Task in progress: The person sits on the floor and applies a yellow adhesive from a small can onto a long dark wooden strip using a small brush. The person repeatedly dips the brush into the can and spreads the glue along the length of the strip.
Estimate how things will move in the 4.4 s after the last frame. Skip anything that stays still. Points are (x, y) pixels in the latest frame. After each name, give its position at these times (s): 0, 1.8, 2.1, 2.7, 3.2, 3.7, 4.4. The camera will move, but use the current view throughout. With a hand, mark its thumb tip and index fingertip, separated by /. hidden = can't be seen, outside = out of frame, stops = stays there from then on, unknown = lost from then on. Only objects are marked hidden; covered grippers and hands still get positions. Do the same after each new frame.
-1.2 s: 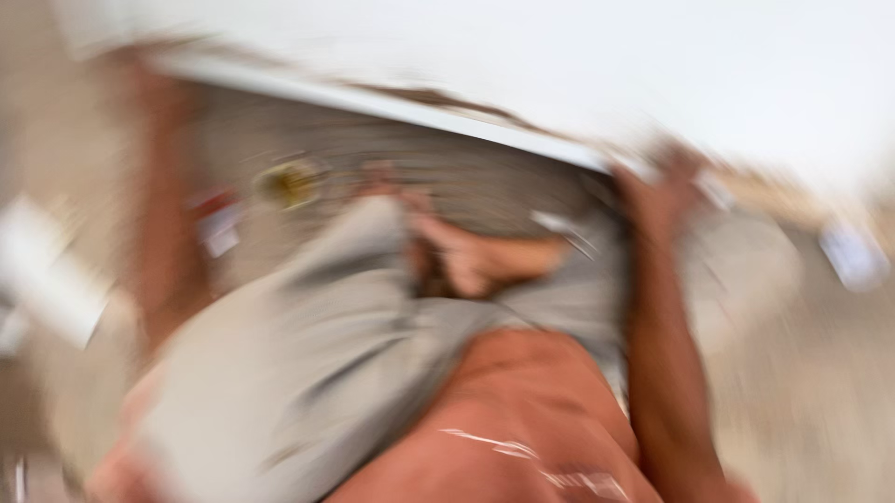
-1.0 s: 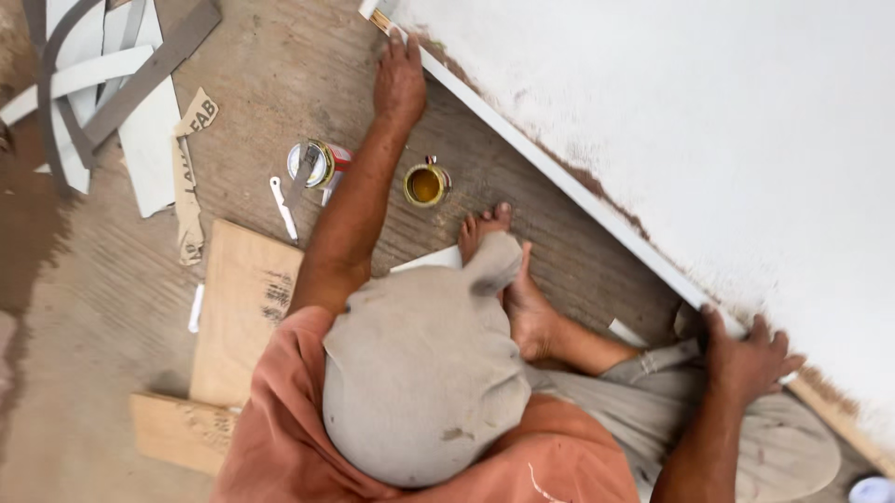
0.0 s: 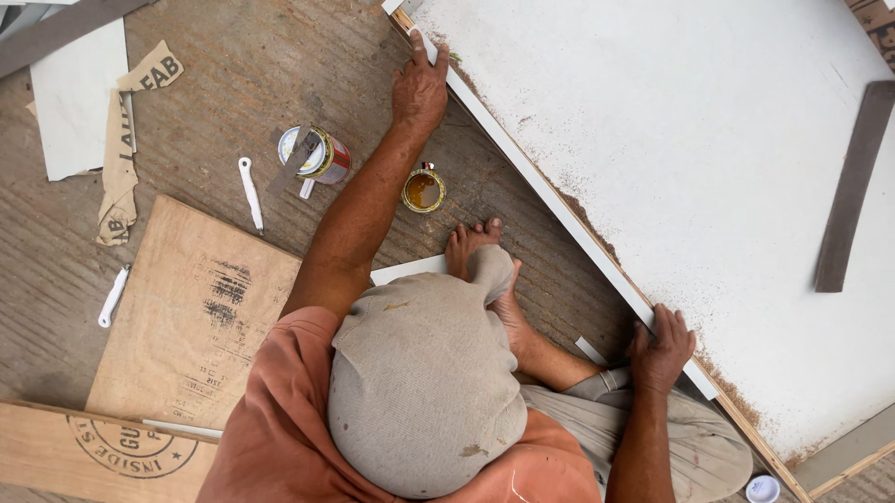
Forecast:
long edging strip, dark on one side and white on the other: (551, 200) (578, 220) (586, 226) (582, 233) (587, 234) (593, 237) (590, 241)
small flat glue spreader: (292, 163) (292, 163) (292, 163) (293, 152) (373, 170) (95, 119) (420, 187)
left hand: (438, 68)/(445, 26) (492, 83)/(484, 52) (364, 148)/(358, 141) (282, 168)/(279, 165) (360, 186)/(355, 175) (151, 153)/(119, 146) (406, 200)/(410, 189)
right hand: (636, 320)/(658, 300) (612, 271)/(621, 251) (610, 266)/(622, 247) (596, 265)/(608, 247) (605, 268)/(616, 249) (611, 272)/(622, 254) (605, 275)/(616, 257)

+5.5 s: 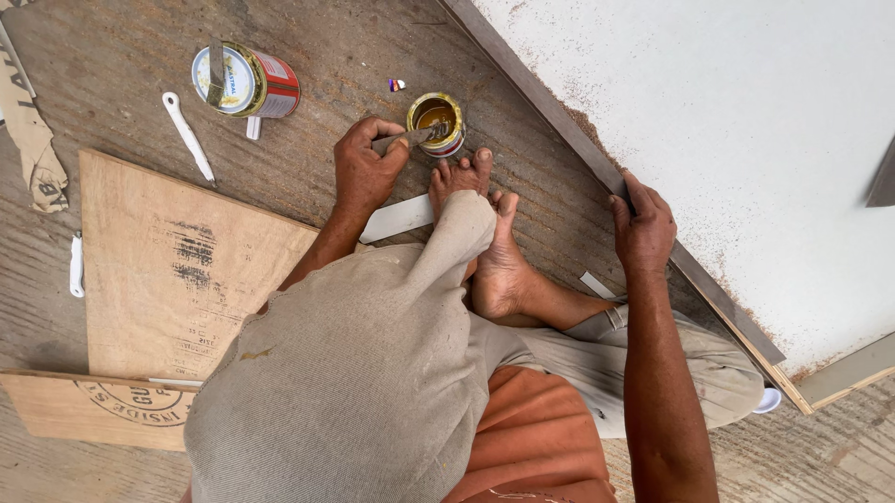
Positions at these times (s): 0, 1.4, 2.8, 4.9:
long edging strip, dark on one side and white on the other: (601, 165) (599, 166) (590, 151) (590, 166)
small flat glue spreader: (411, 137) hidden outside outside
left hand: (400, 142)/(398, 137) (376, 150)/(380, 148) outside outside
right hand: (610, 199)/(626, 178) (608, 198)/(624, 178) (600, 178)/(645, 136) (534, 114)/(513, 95)

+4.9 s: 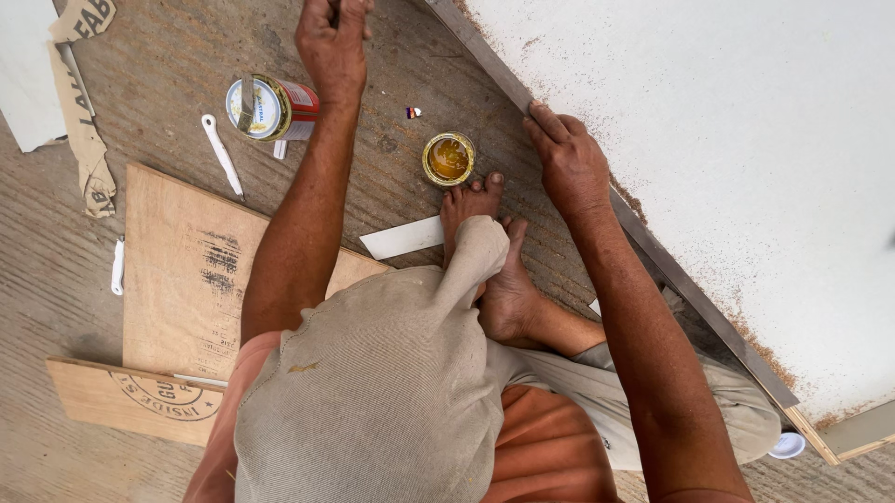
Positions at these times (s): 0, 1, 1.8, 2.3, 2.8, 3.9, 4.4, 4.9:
small flat glue spreader: (336, 8) (472, 82) (406, 9) hidden hidden outside (369, 3) (384, 6)
left hand: outside (469, 94)/(470, 80) (407, 13)/outside unknown

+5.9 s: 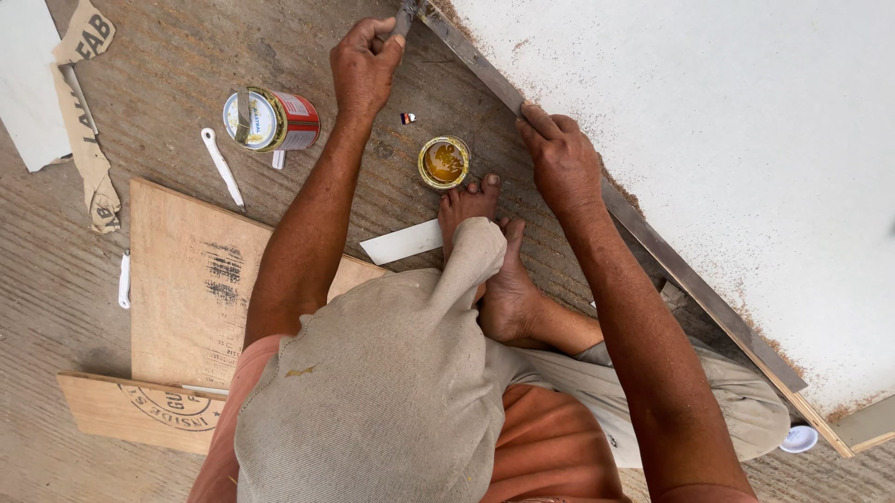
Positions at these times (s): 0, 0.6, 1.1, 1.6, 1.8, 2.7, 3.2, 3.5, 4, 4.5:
small flat glue spreader: (404, 20) (453, 67) (404, 25) (472, 87) (455, 71) (454, 68) (453, 67) (469, 81) (457, 80) (470, 88)
left hand: (410, 21)/(401, 1) (458, 72)/(453, 56) (413, 27)/(394, 1) (474, 95)/(466, 82) (455, 80)/(450, 67) unknown

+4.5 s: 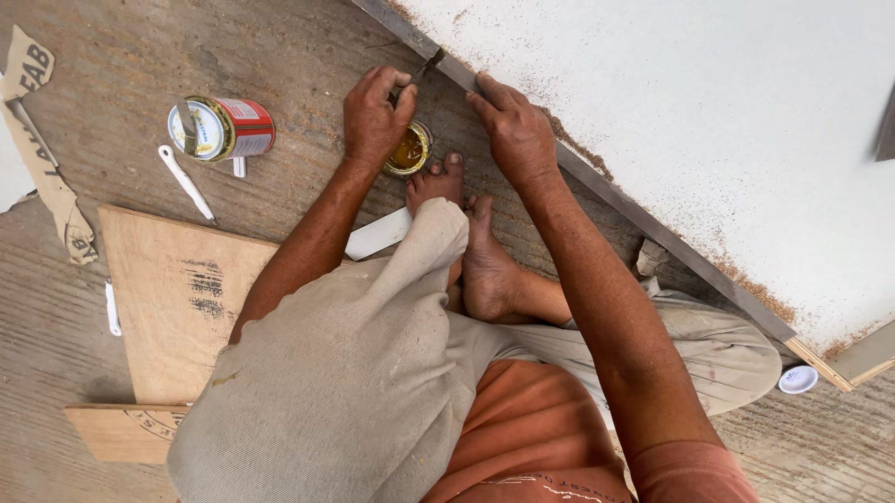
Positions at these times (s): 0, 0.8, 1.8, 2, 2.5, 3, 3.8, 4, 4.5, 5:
long edging strip, dark on one side and white on the other: (568, 158) (566, 159) (568, 159) (567, 159) (568, 156) (566, 154) (572, 161) (573, 160) (572, 160) (551, 149)
small flat glue spreader: (424, 70) (406, 61) (438, 76) (444, 79) (443, 79) (405, 50) (399, 40) (428, 62) (481, 102) (431, 60)
left hand: (416, 77)/(411, 74) (400, 68)/(394, 70) (436, 84)/(428, 85) (440, 91)/(432, 91) (440, 95)/(431, 93) (408, 63)/(394, 51) (399, 47)/(391, 44) (425, 70)/(417, 67) (473, 115)/(467, 107) (425, 69)/(420, 65)
right hand: (497, 111)/(474, 96) (500, 111)/(479, 97) (499, 111)/(478, 97) (497, 112)/(486, 99) (542, 157)/(542, 140) (540, 154)/(541, 141) (543, 156)/(543, 142) (542, 154)/(543, 140) (540, 153)/(541, 139) (509, 131)/(511, 119)

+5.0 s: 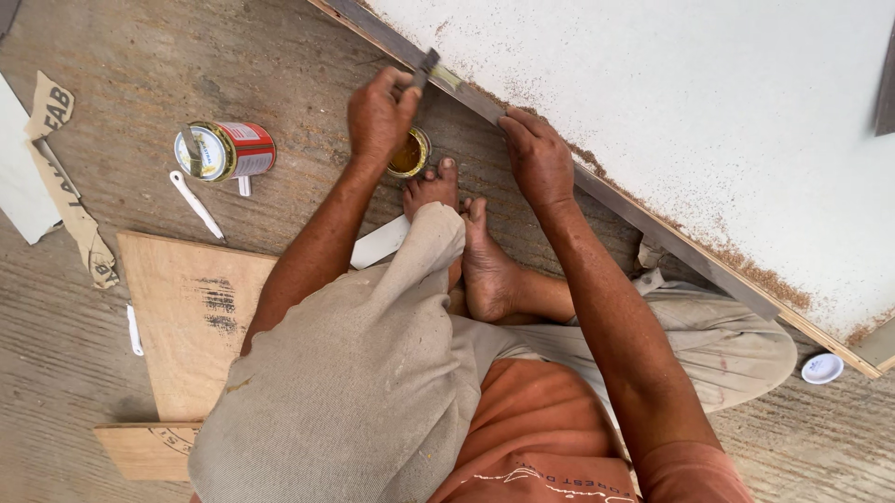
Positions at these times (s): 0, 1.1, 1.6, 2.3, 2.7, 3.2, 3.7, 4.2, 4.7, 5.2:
small flat glue spreader: (422, 73) (464, 105) (433, 83) (475, 112) (483, 121) (474, 116) (476, 114) (500, 131) stops
left hand: (417, 82)/(412, 78) (457, 115)/(451, 111) (431, 98)/(425, 94) (468, 129)/(462, 123) (472, 135)/(469, 130) (468, 133)/(464, 129) (476, 131)/(472, 127) (489, 142)/(485, 138) (478, 141)/(479, 133) (491, 146)/(491, 142)
right hand: (504, 135)/(504, 123) (505, 132)/(505, 121) (502, 133)/(504, 122) (566, 181)/(574, 160) (567, 177)/(573, 159) (566, 177)/(572, 159) (565, 176)/(571, 156) (565, 177)/(569, 157) stops

